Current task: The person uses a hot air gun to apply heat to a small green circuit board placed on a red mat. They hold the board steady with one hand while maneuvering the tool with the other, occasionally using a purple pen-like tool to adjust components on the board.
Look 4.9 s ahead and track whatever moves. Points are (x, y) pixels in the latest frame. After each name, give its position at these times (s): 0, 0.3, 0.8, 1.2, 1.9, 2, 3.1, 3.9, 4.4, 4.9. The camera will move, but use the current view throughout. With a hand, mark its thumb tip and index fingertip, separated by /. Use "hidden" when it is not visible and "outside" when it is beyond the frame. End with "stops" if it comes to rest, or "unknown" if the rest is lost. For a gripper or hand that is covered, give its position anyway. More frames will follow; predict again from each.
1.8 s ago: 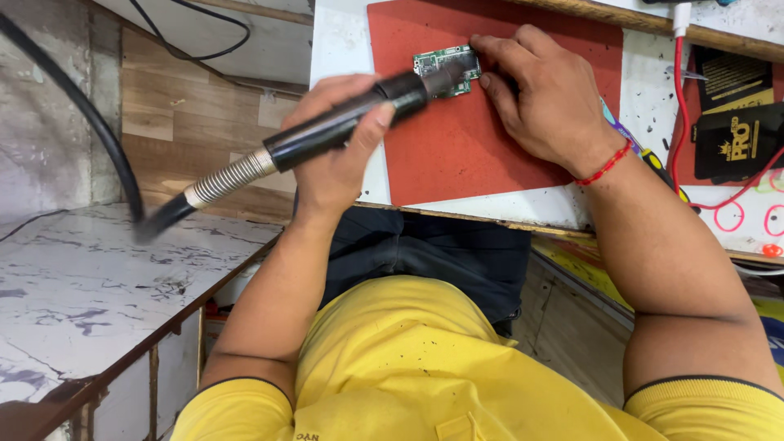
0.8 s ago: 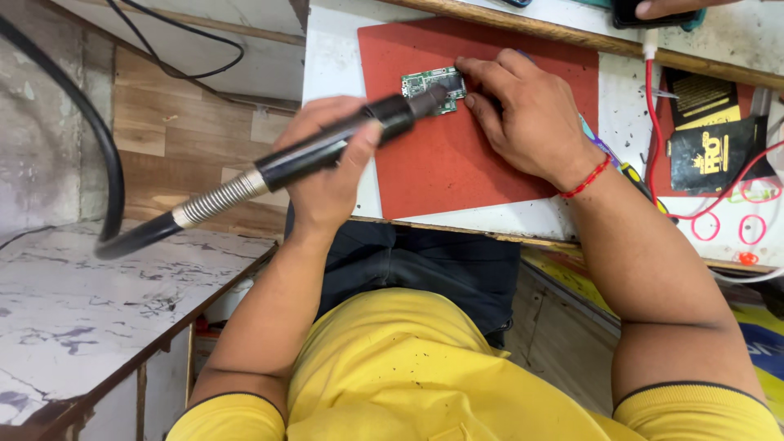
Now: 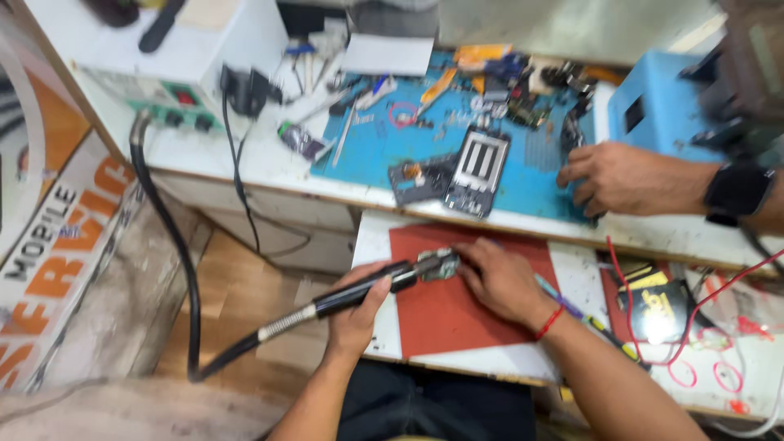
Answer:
black hot air gun: (363, 288) (353, 264) (357, 251) (347, 246) (335, 240) (350, 252) (343, 236) (364, 245) (360, 244) (370, 247)
small green circuit board: (437, 263) (433, 223) (438, 209) (440, 216) (436, 213) (435, 210) (443, 203) (439, 203) (446, 195) (444, 196)
left hand: (387, 281)/(386, 266) (376, 256)/(373, 241) (386, 243)/(380, 226) (373, 234)/(366, 220) (359, 228)/(354, 215) (375, 238)/(367, 222) (368, 224)/(359, 209) (395, 242)/(384, 221) (390, 236)/(380, 217) (401, 244)/(391, 221)
right hand: (459, 269)/(457, 246) (458, 230)/(455, 207) (461, 218)/(458, 191) (461, 223)/(457, 197) (460, 219)/(456, 194) (459, 217)/(455, 192) (467, 208)/(463, 185) (466, 211)/(460, 187) (471, 201)/(466, 177) (458, 219)/(455, 185)

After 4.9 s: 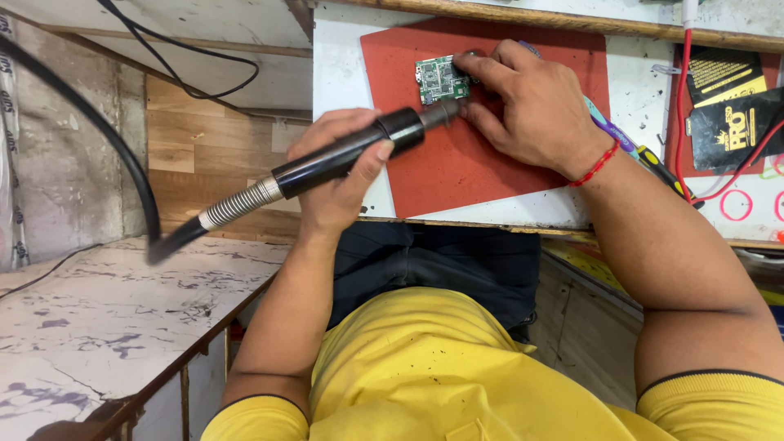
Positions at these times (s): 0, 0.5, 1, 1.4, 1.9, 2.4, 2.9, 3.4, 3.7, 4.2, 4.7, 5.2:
black hot air gun: (348, 154) (337, 148) (340, 151) (339, 147) (344, 152) (346, 153) (337, 144) (334, 139) (319, 140) (325, 146) (327, 146) (329, 156)
left hand: (388, 147)/(373, 118) (375, 136)/(360, 112) (378, 139)/(361, 114) (377, 136)/(360, 112) (380, 141)/(367, 119) (386, 141)/(368, 115) (373, 130)/(354, 108) (368, 125)/(350, 104) (349, 124)/(333, 105) (358, 132)/(341, 110) (361, 131)/(344, 113) (362, 139)/(345, 121)
right hand: (463, 109)/(459, 59) (474, 101)/(466, 61) (470, 98)/(463, 60) (470, 101)/(464, 62) (470, 93)/(464, 58) (472, 95)/(466, 62) (476, 93)/(470, 59) (477, 94)/(470, 59) (478, 86)/(468, 54) (461, 106)/(466, 55) (464, 103)/(469, 54) (468, 100)/(475, 52)

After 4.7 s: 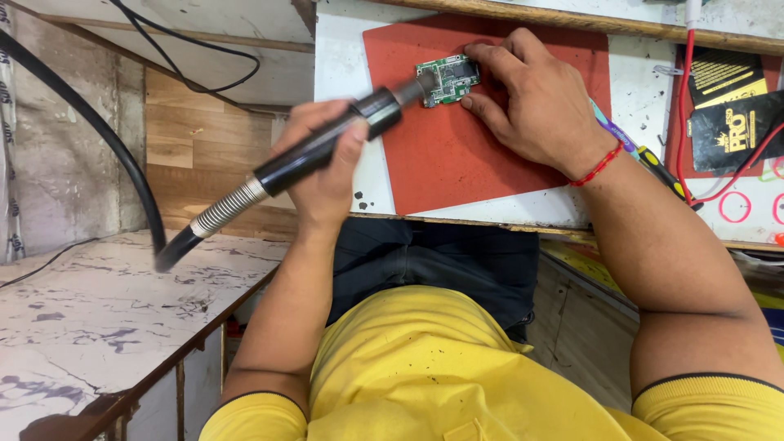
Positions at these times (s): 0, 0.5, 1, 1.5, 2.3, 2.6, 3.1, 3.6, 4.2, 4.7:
black hot air gun: (327, 142) (329, 151) (335, 163) (329, 163) (344, 165) (331, 167) (330, 161) (326, 158) (347, 156) (347, 155)
left hand: (362, 127)/(345, 109) (363, 135)/(345, 116) (370, 149)/(355, 129) (361, 150)/(341, 123) (374, 151)/(354, 129) (362, 149)/(343, 126) (362, 142)/(340, 121) (360, 138)/(337, 119) (385, 147)/(363, 121) (384, 147)/(360, 118)
right hand: (466, 101)/(472, 52) (470, 98)/(477, 50) (469, 97)/(478, 38) (473, 104)/(474, 50) (487, 90)/(481, 53) (487, 90)/(480, 52) (487, 87)/(482, 51) (484, 91)/(478, 57) (476, 100)/(473, 66) (483, 89)/(481, 63)

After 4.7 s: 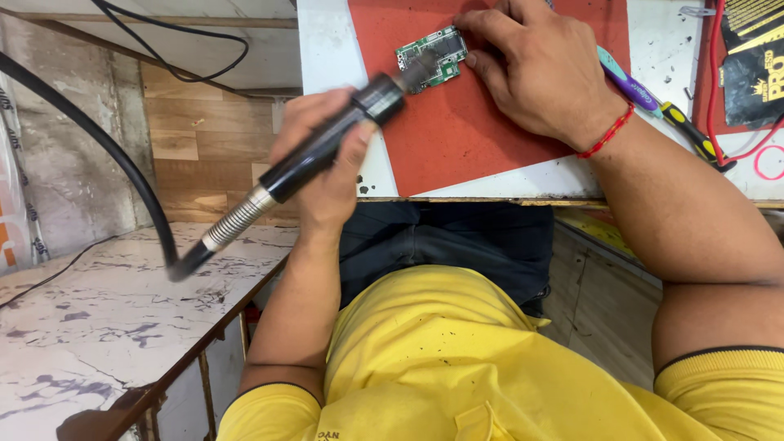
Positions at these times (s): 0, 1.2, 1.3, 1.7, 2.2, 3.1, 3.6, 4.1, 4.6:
black hot air gun: (332, 140) (302, 123) (327, 138) (319, 142) (329, 139) (309, 147) (305, 144) (324, 128) (318, 116)
small green circuit board: (431, 58) (434, 49) (436, 53) (442, 68) (436, 65) (427, 87) (433, 76) (435, 63) (438, 54)
left hand: (370, 128)/(342, 99) (337, 112)/(311, 86) (360, 123)/(336, 93) (361, 127)/(340, 107) (365, 125)/(343, 99) (336, 148)/(318, 131) (345, 132)/(324, 109) (367, 116)/(342, 87) (356, 108)/(330, 79)

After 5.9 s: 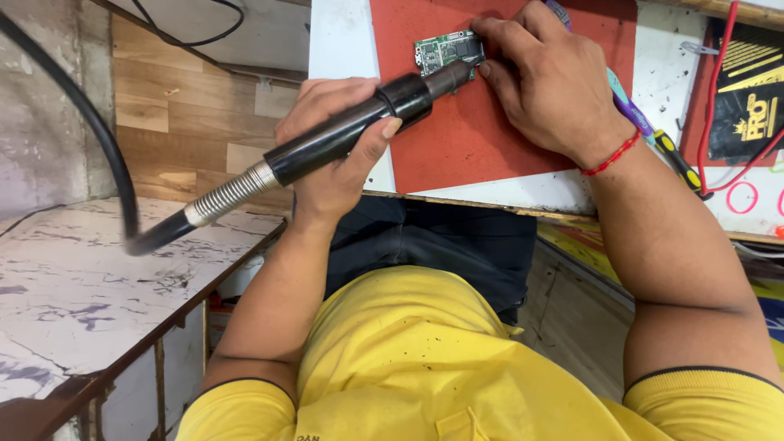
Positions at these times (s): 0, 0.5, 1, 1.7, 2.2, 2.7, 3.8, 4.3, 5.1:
black hot air gun: (348, 130) (347, 135) (344, 143) outside hidden hidden hidden hidden hidden
small green circuit board: (448, 54) (449, 50) (451, 61) (451, 61) (451, 61) (451, 61) (484, 57) (467, 69) (467, 69)
purple and teal toothbrush: (616, 89) (616, 89) (616, 89) (616, 89) (616, 89) (616, 91) (482, 92) (504, 70) (475, 113)
left hand: (388, 114)/(362, 80) (394, 129)/(369, 99) (386, 140)/(358, 102) outside unknown
right hand: (490, 71)/(485, 34) (492, 64)/(487, 31) (444, 124)/(453, 62) (470, 87)/(539, 2) (517, 59)/(542, 13) (615, 99)/(624, 81) (531, 136)/(494, 83) (521, 131)/(494, 88) (490, 145)/(476, 103)

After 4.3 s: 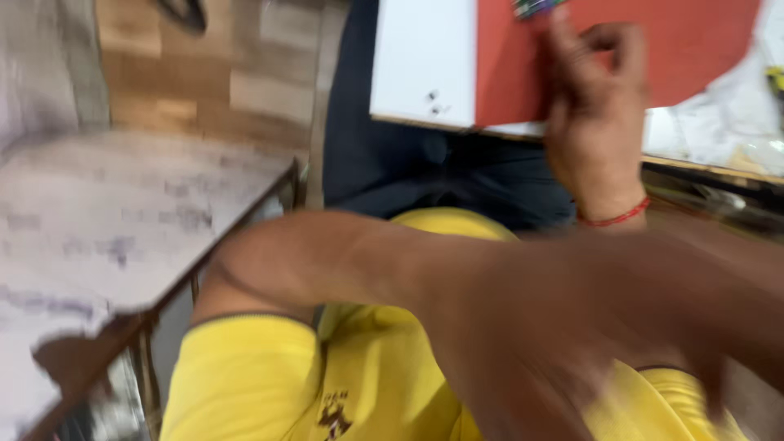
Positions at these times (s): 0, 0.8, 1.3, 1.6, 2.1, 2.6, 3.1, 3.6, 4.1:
small green circuit board: (537, 5) (537, 5) (513, 28) (511, 30) (525, 25) (515, 58) (515, 57) (511, 38) (517, 11)
purple and teal toothbrush: (557, 12) (536, 46) (576, 30) (570, 34) (525, 59) (532, 113) (554, 69) (534, 65) (543, 29)
left hand: (623, 320)/(605, 259) (602, 192)/(582, 72) (503, 72)/(493, 3) (500, 68)/(485, 8) (498, 68)/(487, 2) (493, 91)/(483, 35) (494, 94)/(481, 41) (491, 75)/(478, 5) (495, 60)/outside
right hand: (568, 84)/(547, 33) (535, 98)/(527, 49) (552, 109)/(538, 53) (562, 89)/(544, 21) (550, 119)/(518, 61) (546, 125)/(517, 81) (555, 121)/(523, 73) (553, 122)/(523, 65) (548, 105)/(522, 34)

